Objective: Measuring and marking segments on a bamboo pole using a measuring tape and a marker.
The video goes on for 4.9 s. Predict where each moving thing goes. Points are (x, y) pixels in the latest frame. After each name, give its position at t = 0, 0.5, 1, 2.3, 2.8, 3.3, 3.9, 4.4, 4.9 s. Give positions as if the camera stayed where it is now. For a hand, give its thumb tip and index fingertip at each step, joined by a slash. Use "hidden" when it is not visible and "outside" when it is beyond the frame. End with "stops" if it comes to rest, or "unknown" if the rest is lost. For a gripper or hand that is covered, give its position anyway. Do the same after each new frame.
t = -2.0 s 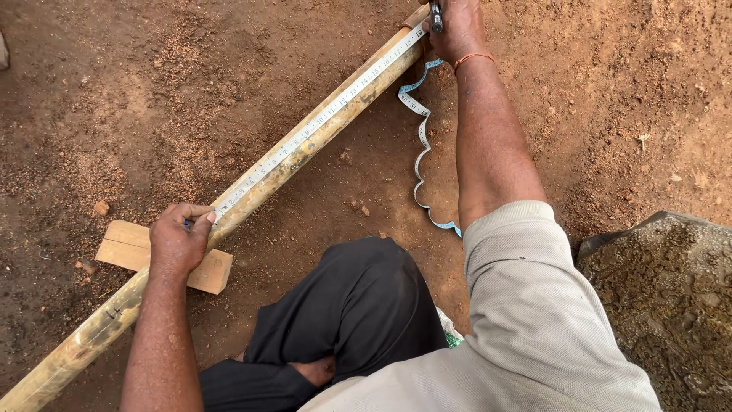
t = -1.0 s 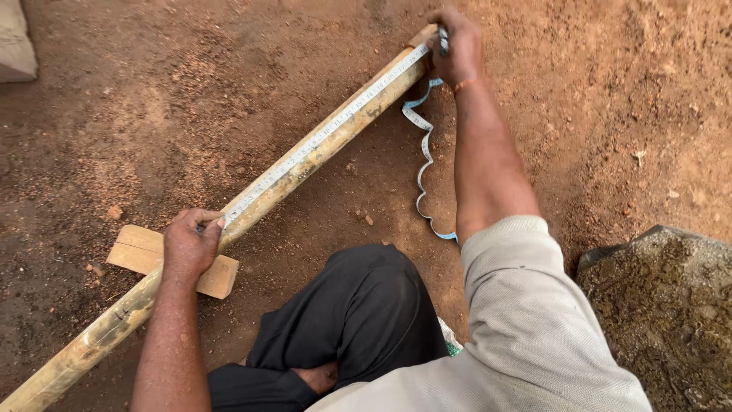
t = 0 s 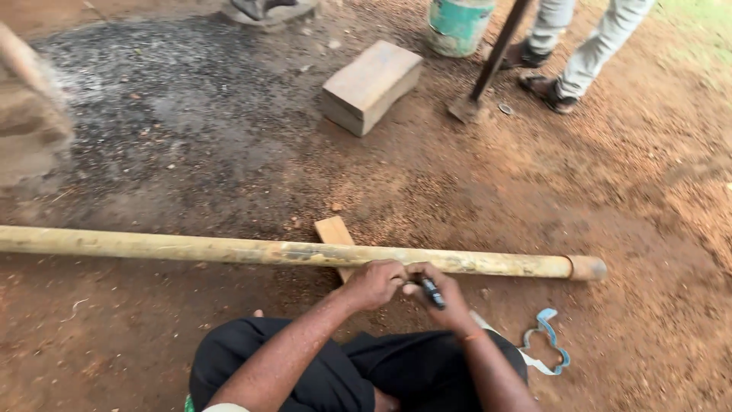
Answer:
white and blue measuring tape: (524, 356) (385, 318) (414, 319) (475, 347) (473, 345) (477, 344) (386, 315) (403, 312) (406, 315)
black marker with blue tip: (432, 293) (417, 327) (450, 318) (569, 301) (578, 289) (584, 283) (431, 316) (439, 318) (440, 322)
left hand: (401, 280)/(402, 280) (371, 316)/(376, 310) (373, 312)/(381, 291) (329, 315)/(328, 267) (324, 318)/(321, 268) (323, 318)/(322, 268) (328, 315)/(326, 266) stops
right hand: (407, 288)/(407, 278) (403, 311)/(399, 317) (432, 316)/(436, 309) (563, 290)/(573, 288) (570, 283)/(579, 280) (572, 274)/(575, 272) (409, 318)/(407, 303) (425, 323)/(426, 314) (422, 320)/(424, 311)

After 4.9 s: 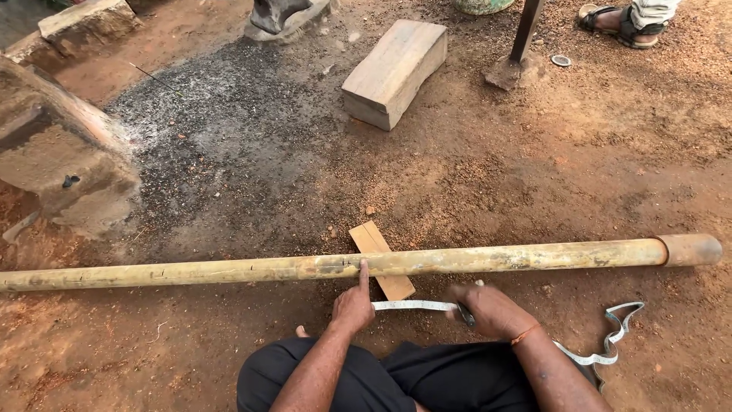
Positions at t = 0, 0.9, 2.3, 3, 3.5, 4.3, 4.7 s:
white and blue measuring tape: (435, 306) (480, 316) (528, 241) (533, 244) (438, 245) (434, 238) (440, 239)
black marker with blue tip: (465, 314) (596, 220) (574, 237) (593, 239) (484, 247) (475, 240) (483, 242)
left hand: (367, 307)/(357, 260) (360, 301)/(357, 254) (437, 241)/(441, 240) (427, 246)/(429, 241) (343, 247)/(346, 244) (337, 247)/(339, 245) (345, 245)/(346, 243)
right hand: (446, 312)/(449, 302) (535, 182)/(558, 147) (550, 242)/(551, 229) (567, 245)/(568, 231) (475, 223)/(469, 232) (465, 237)/(466, 227) (477, 230)/(476, 224)

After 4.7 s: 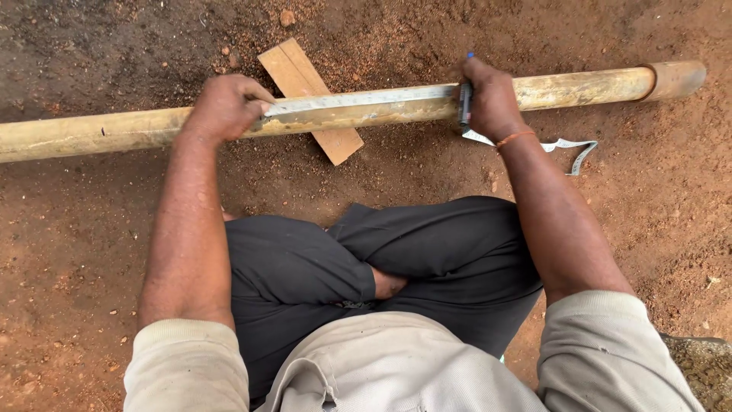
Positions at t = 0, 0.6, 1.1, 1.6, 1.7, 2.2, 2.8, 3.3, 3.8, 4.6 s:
white and blue measuring tape: (412, 94) (429, 91) (402, 102) (395, 107) (378, 108) (388, 112) (555, 160) (417, 165) (495, 174) (510, 196)
black marker with blue tip: (465, 97) (494, 94) (462, 102) (468, 112) (448, 110) (457, 120) (461, 131) (454, 156) (444, 172) (427, 200)
left hand: (273, 106)/(274, 102) (282, 106)/(288, 100) (256, 111)/(265, 110) (264, 110)/(276, 100) (234, 106)/(206, 63) (110, 166)/(91, 145) (438, 179)/(436, 148) (416, 176)/(412, 162) (411, 184)/(409, 176) (395, 204)/(393, 199)
right hand: (462, 80)/(461, 71) (485, 74)/(481, 68) (447, 100)/(446, 85) (453, 88)/(455, 91) (435, 113)/(433, 89) (447, 88)/(445, 102) (463, 125)/(445, 109) (430, 156)/(428, 144) (663, 16)/(654, 22) (401, 205)/(396, 189)

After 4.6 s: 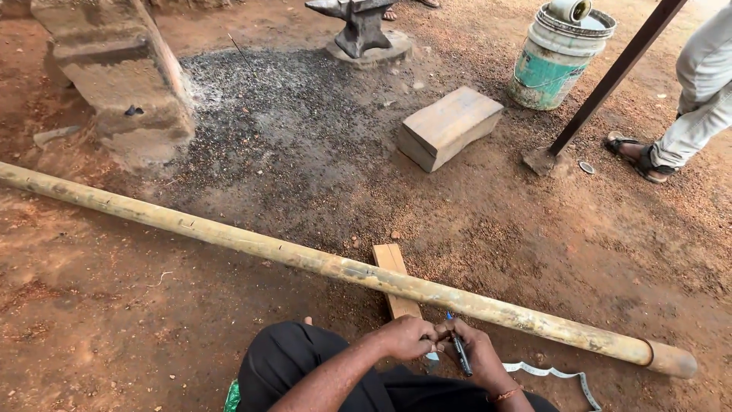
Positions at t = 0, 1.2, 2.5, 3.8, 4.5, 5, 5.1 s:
white and blue measuring tape: (526, 368) (476, 313) (437, 290) stops
black marker with blue tip: (460, 349) (499, 328) (470, 306) stops
left hand: (432, 349)/(431, 347) (404, 325)/(398, 320) (392, 285)/(393, 286) (367, 267)/(368, 268) stops
right hand: (439, 346)/(439, 331) (481, 308)/(494, 299) (475, 279)/(455, 292) (476, 283)/(470, 283) (465, 296)/(466, 283) stops

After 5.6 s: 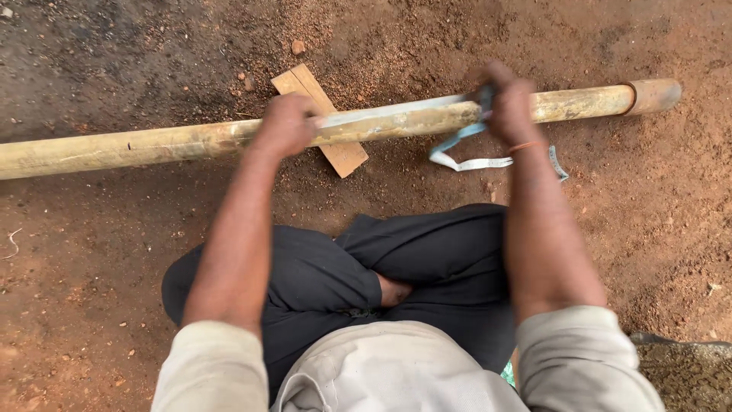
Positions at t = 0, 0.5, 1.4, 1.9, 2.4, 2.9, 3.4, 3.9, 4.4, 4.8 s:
white and blue measuring tape: (435, 103) (509, 100) (563, 107) (584, 108) (578, 110) (573, 106) stops
black marker with blue tip: (485, 101) (550, 104) (608, 107) (614, 106) (607, 108) (600, 105) stops
small blue marker cap: hidden hidden hidden (331, 105) (320, 103) (314, 101) (309, 97) (316, 94) stops
left hand: (316, 128)/(320, 124) (398, 108)/(396, 109) (369, 116)/(366, 110) (350, 115)/(348, 112) (339, 113)/(336, 108) (333, 112)/(331, 108) (330, 110)/(328, 107) (335, 107)/(334, 103) stops
right hand: (485, 70)/(472, 79) (539, 97)/(549, 81) (595, 106)/(608, 86) (603, 114)/(618, 87) (607, 106)/(608, 91) (602, 110)/(604, 86) (596, 105)/(603, 84) (595, 109)/(610, 84) (593, 109)/(607, 84) (600, 104)/(607, 83)

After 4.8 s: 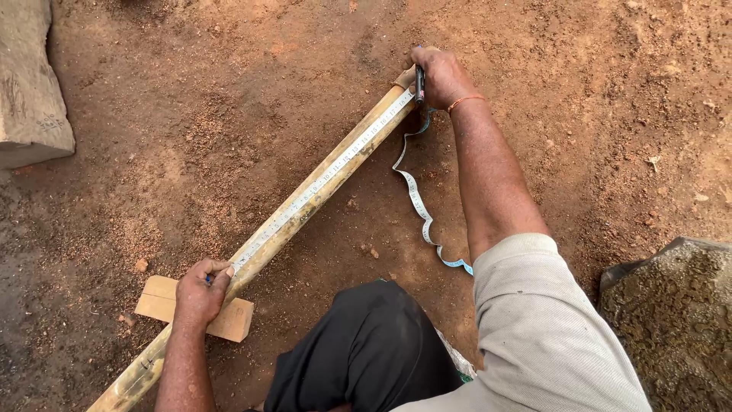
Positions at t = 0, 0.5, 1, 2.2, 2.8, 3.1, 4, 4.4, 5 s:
white and blue measuring tape: (395, 108) (408, 149) (408, 146) (408, 144) (396, 147) (373, 184) (371, 216) (415, 199) (473, 202)
black marker with blue tip: (420, 81) (473, 101) (434, 87) (429, 80) (440, 90) (373, 172) (277, 270) (473, 130) hidden
left hand: (231, 272)/(230, 269) (233, 268)/(231, 263) (230, 267)/(229, 264) (233, 267)/(232, 265) (234, 262)/(233, 258) (270, 250)/(272, 244) (256, 284)/(251, 273) (259, 281)/(256, 276) (255, 290)/(253, 285)
right hand: (421, 84)/(407, 67) (438, 101)/(432, 90) (416, 97)/(410, 85) (413, 94)/(407, 81) (424, 67)/(429, 49) (353, 160)/(349, 134) (271, 270)/(254, 272) (432, 121)/(430, 103) (494, 102)/(500, 89)

